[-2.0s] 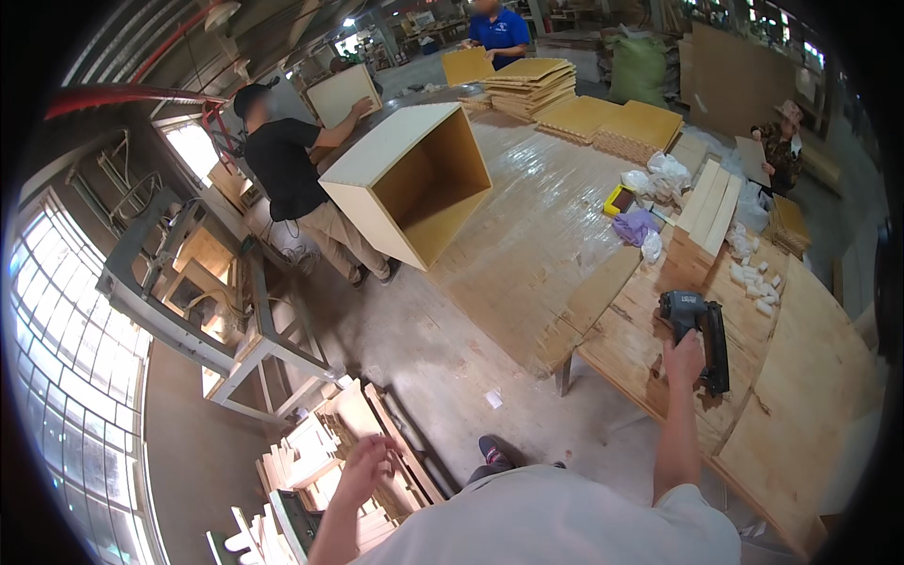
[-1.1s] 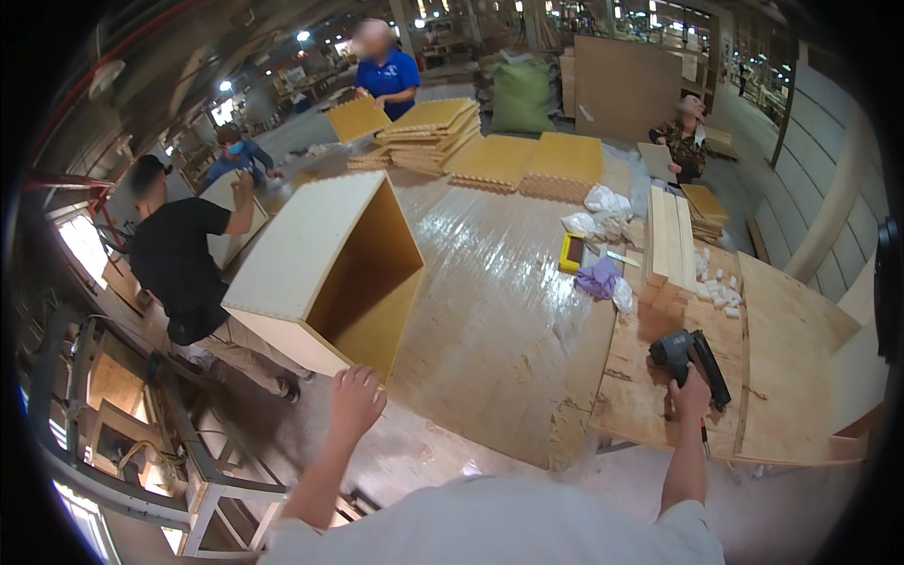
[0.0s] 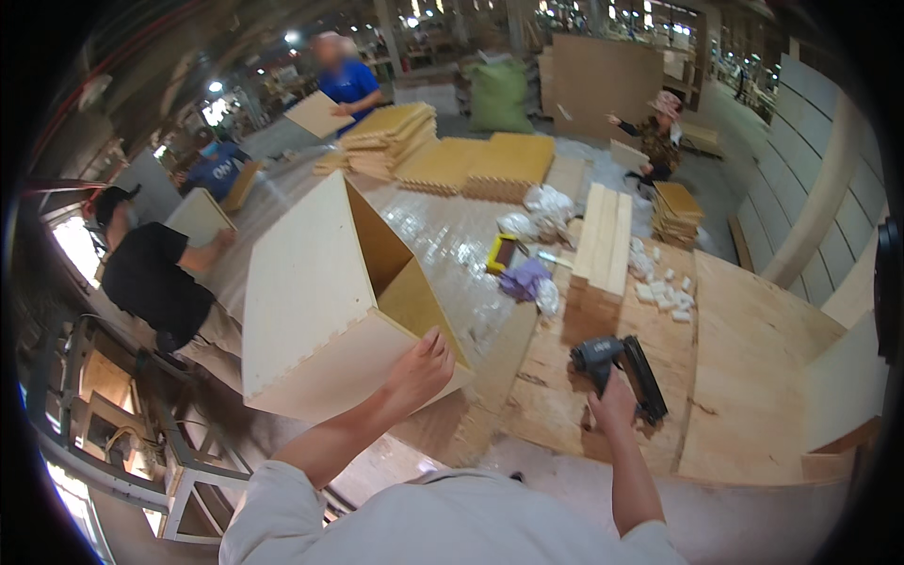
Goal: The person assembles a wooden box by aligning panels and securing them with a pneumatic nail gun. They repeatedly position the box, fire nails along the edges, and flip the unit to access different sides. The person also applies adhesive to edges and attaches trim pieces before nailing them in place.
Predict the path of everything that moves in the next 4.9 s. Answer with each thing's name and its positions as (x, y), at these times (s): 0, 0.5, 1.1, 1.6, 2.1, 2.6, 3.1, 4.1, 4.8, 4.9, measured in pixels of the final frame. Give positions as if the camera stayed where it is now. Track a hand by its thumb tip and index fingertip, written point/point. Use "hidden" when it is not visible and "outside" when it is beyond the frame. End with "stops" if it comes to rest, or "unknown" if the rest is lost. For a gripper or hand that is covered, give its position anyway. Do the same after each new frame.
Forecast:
plywood box: (346, 304) (341, 328) (375, 325) (370, 320) (373, 320) (371, 319) (374, 317) (364, 314) (372, 309) (372, 309)
gray pneumatic nail gun: (619, 371) (606, 371) (566, 312) (454, 363) (452, 369) (454, 364) (342, 375) (264, 373) (252, 373) (251, 374)
left hand: (440, 365)/(436, 351) (398, 437)/(391, 432) (349, 426)/(331, 406) (350, 428)/(336, 410) (351, 427)/(337, 410) (351, 427)/(334, 408) (353, 425)/(336, 417) (349, 421)/(336, 407) (106, 510)/(117, 533) (108, 512)/(119, 534)
right hand: (593, 395)/(616, 365) (595, 387)/(615, 352) (545, 318)/(557, 277) (395, 330)/(438, 305) (400, 338)/(447, 314) (414, 336)/(447, 320) (316, 359)/(349, 347) (250, 373)/(283, 367) (215, 390)/(245, 364) (214, 390)/(244, 364)

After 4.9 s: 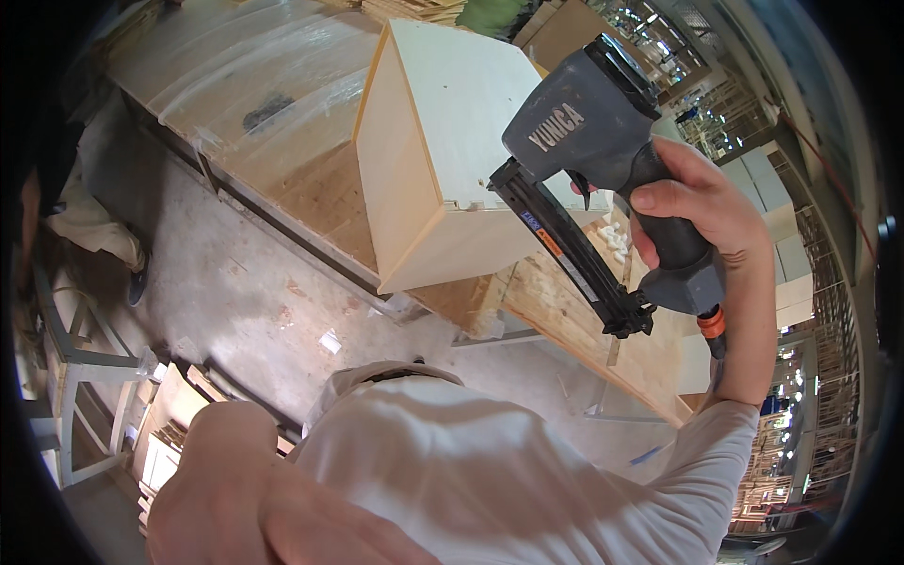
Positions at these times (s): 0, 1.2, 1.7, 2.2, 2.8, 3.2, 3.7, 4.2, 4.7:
plywood box: (449, 155) (449, 155) (449, 155) (449, 155) (449, 155) (449, 155) (458, 142) (447, 163) (363, 104)
gray pneumatic nail gun: (610, 186) (616, 197) (607, 194) (605, 201) (613, 288) (575, 290) stops
right hand: (636, 194)/(612, 176) (646, 205)/(616, 176) (644, 192)/(604, 168) (631, 201)/(604, 186) (616, 278)/(615, 273) (562, 288)/(577, 277) (495, 290)/(514, 271) (446, 252)/(450, 245) (484, 136)/(479, 139)

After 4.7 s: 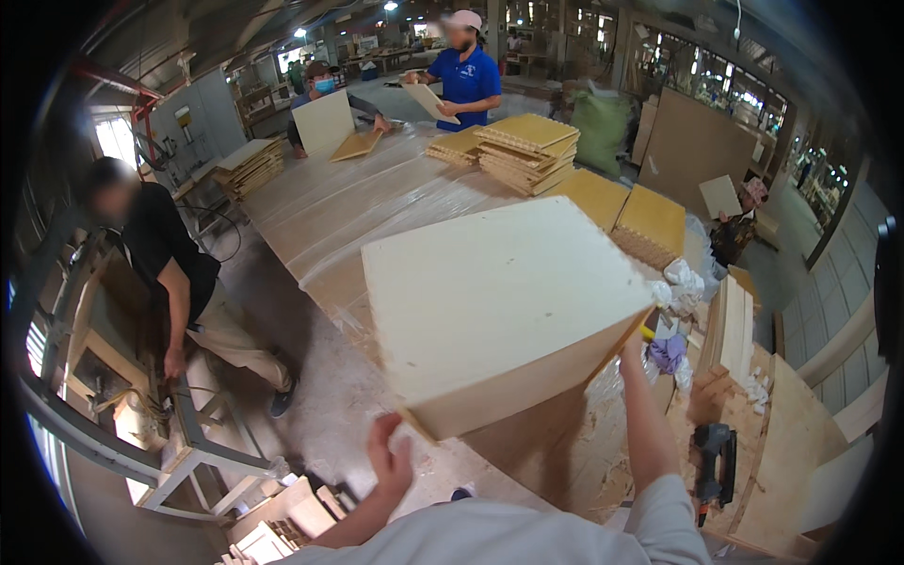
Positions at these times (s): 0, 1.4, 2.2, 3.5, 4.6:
plywood box: (501, 311) (560, 371) (586, 386) (586, 381) (584, 389)
gray pneumatic nail gun: (713, 462) (718, 454) (777, 512) (757, 556) outside
left hand: (411, 433)/(403, 412) (505, 490)/(487, 476) (526, 492)/(515, 477) (532, 489)/(520, 473) (551, 494)/(532, 478)
right hand: (626, 319)/(621, 320) (704, 457)/(719, 438) (804, 449)/(798, 426) (776, 479)/(766, 467) (752, 515)/(742, 495)

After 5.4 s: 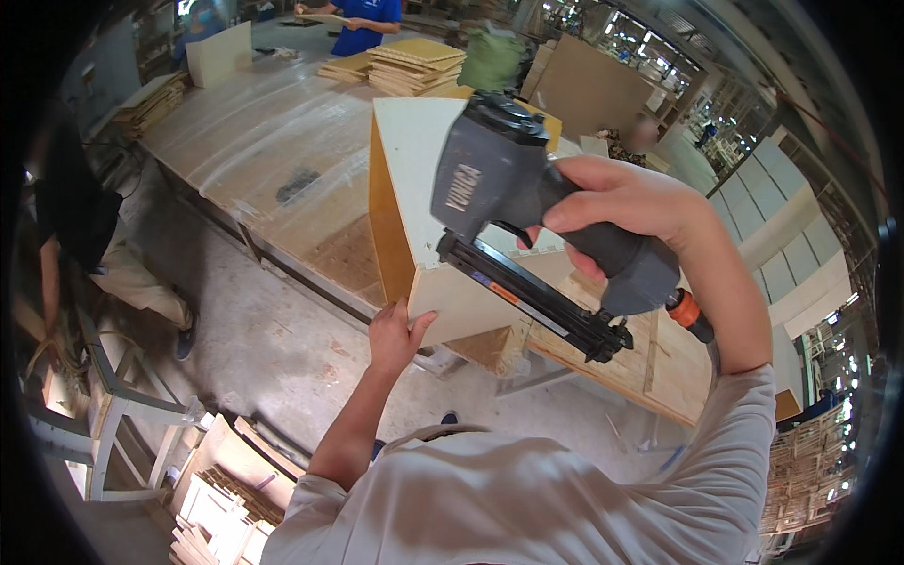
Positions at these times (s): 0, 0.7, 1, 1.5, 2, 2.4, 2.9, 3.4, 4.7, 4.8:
plywood box: (424, 219) (453, 220) (494, 209) (416, 161) (377, 117) (372, 125) (376, 136) (447, 152) (445, 229) (445, 228)
gray pneumatic nail gun: (537, 219) (611, 319) (588, 332) (590, 330) (590, 330) (593, 333) (593, 328) (589, 325) (636, 251) (625, 250)
left hand: (434, 313)/(410, 305) (403, 325)/(397, 317) (447, 286)/(436, 291) (327, 145)/(334, 158) (316, 83)/(322, 93) (357, 202)/(359, 189) (382, 211)/(381, 209) (430, 197)/(431, 183) (374, 204)/(396, 207) (376, 203)/(398, 206)
right hand: (552, 221)/(542, 221) (610, 312)/(612, 306) (588, 328)/(589, 323) (591, 322)/(593, 320) (588, 318)/(589, 317) (593, 320)/(594, 321) (593, 315)/(592, 317) (590, 311)/(590, 316) (645, 229)/(643, 230) (630, 231)/(629, 235)

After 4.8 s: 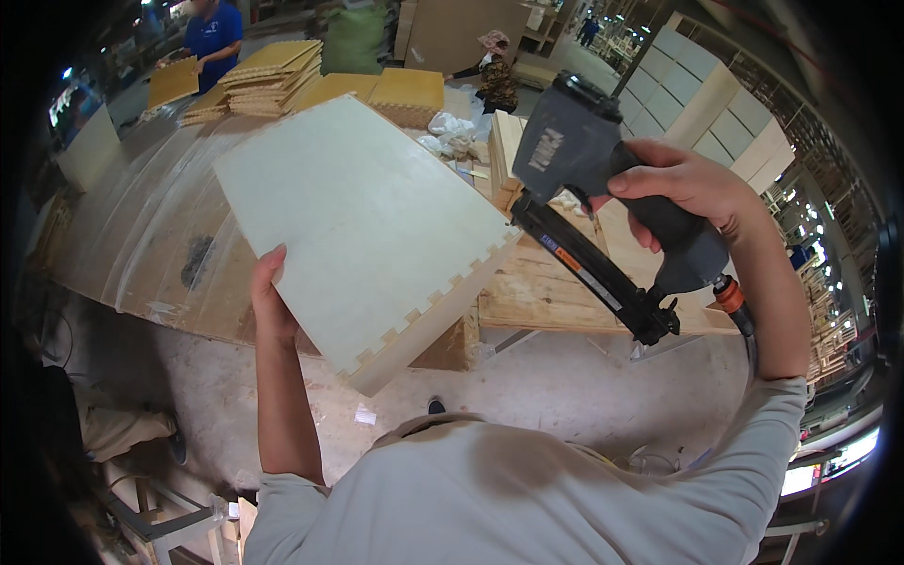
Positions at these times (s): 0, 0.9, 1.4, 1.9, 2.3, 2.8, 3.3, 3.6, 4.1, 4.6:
plywood box: (367, 240) (362, 231) (355, 231) (319, 242) (313, 235) (359, 225) (350, 231) (305, 263) (313, 171) (303, 166)
gray pneumatic nail gun: (610, 205) (574, 192) (559, 203) (457, 266) (448, 268) (629, 209) (552, 266) (546, 259) (539, 256) (547, 260)
left hand: (277, 247)/(304, 236) (277, 232)/(304, 221) (283, 221)/(313, 213) (285, 221)/(314, 210) (288, 222)/(316, 210) (288, 230)/(317, 221) (254, 284)/(278, 265) (227, 348)/(234, 301) (313, 146)/(312, 145) (103, 241)/(113, 216)
right hand: (615, 182)/(605, 183) (591, 190)/(581, 195) (578, 220)/(562, 210) (505, 307)/(504, 286) (480, 326)/(460, 288) (638, 203)/(627, 186) (545, 258)/(547, 255) (539, 248)/(542, 248) (532, 248)/(536, 247) (545, 251)/(546, 247)

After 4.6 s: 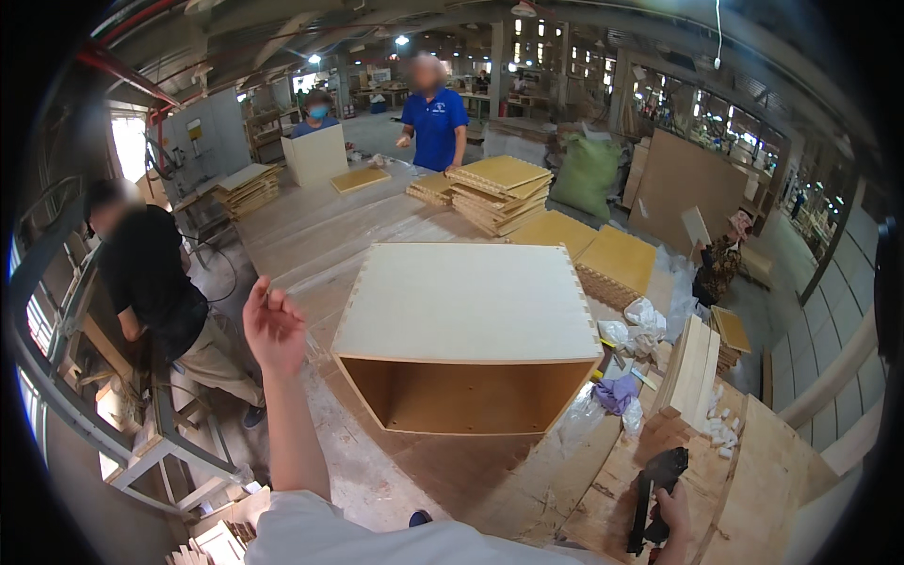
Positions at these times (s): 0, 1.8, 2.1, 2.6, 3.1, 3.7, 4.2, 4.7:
plywood box: (466, 336) (512, 397) (510, 398) (506, 397) (503, 396) (494, 395) (479, 394) (469, 395)
gray pneumatic nail gun: (655, 497) (671, 503) (723, 475) (699, 471) (649, 480) (613, 488) (556, 487) (510, 487)
left hand: (262, 298)/(278, 285) (435, 482)/(423, 466) (438, 482)/(429, 465) (442, 484)/(435, 465) (442, 483)/(432, 469) stops
right hand: (658, 489)/(663, 483) (671, 490)/(676, 484) (737, 457)/(736, 445) (702, 442)/(705, 432) (657, 467)/(660, 467) (610, 484)/(621, 476) (549, 490)/(565, 475) (499, 496)/(523, 482)

